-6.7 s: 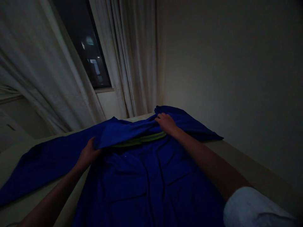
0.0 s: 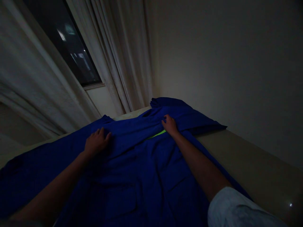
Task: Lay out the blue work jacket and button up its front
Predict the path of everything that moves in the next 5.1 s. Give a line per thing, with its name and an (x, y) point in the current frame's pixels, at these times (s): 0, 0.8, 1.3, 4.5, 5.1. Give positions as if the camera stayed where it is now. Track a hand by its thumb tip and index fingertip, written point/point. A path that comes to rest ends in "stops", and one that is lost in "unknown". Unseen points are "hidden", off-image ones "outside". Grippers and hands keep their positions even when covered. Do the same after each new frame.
blue work jacket with green stripes: (147, 161) (146, 161) (147, 163) (148, 172) (147, 185)
left hand: (108, 135)/(100, 129) (113, 139)/(108, 131) (108, 136)/(105, 131) unknown
right hand: (163, 120)/(163, 116) (200, 118)/(214, 116) (157, 119)/(149, 115) (182, 132)/(186, 138) (219, 180)/(223, 174)

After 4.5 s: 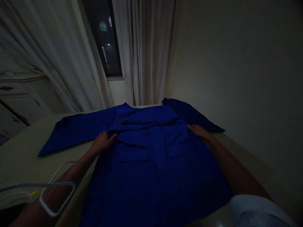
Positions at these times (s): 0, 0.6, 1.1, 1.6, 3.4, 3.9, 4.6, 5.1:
blue work jacket with green stripes: (154, 151) (157, 153) (156, 156) (157, 156) (157, 160) (160, 161) (147, 132) (147, 134)
right hand: (187, 126)/(189, 132) (209, 160)/(212, 159) (187, 207)/(193, 196) (174, 224)/(173, 221) (249, 212)/(226, 188) (249, 177)/(239, 165) (174, 115)/(178, 112) (171, 118)/(170, 114)

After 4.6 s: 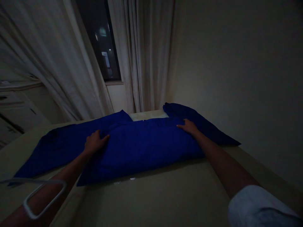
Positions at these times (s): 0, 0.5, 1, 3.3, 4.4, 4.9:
blue work jacket with green stripes: (144, 146) (145, 146) (144, 144) (198, 142) (205, 150) (205, 150)
blue work jacket with green stripes: (66, 143) (66, 143) (66, 143) (66, 143) (126, 164) (135, 140)
left hand: (109, 134)/(101, 130) (117, 129)/(119, 127) (116, 122)/(115, 122) (170, 169)/(164, 152) (107, 153)/(107, 147) (92, 129)/(91, 125)
right hand: (177, 125)/(181, 120) (173, 127)/(172, 122) (176, 122)/(174, 119) unknown

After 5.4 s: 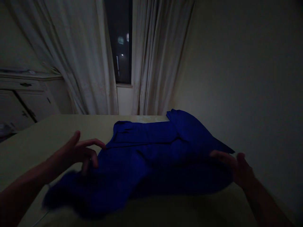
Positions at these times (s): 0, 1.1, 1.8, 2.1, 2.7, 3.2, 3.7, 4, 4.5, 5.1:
blue work jacket with green stripes: (144, 161) (156, 165) (157, 165) (153, 166) (158, 159) (150, 173) (149, 175) (147, 171) (143, 161) (144, 163)
left hand: (87, 136)/(101, 144) (141, 144)/(142, 143) unknown

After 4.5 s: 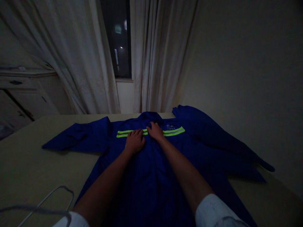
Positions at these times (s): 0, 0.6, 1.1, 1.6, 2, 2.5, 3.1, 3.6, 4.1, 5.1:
blue work jacket with green stripes: (149, 170) (149, 174) (148, 174) (148, 174) (148, 174) (148, 174) (148, 174) (148, 175) (148, 176) (155, 188)
left hand: (144, 137)/(144, 132) (145, 132)/(144, 130) (146, 133)/(148, 127) stops
right hand: (147, 128)/(149, 124) (148, 127)/(148, 125) (149, 127)/(149, 126) (150, 127)/(149, 126) (150, 127)/(150, 126) (151, 127)/(148, 125) (148, 127)/(147, 126) (148, 126)/(147, 126) (148, 133)/(147, 133) outside

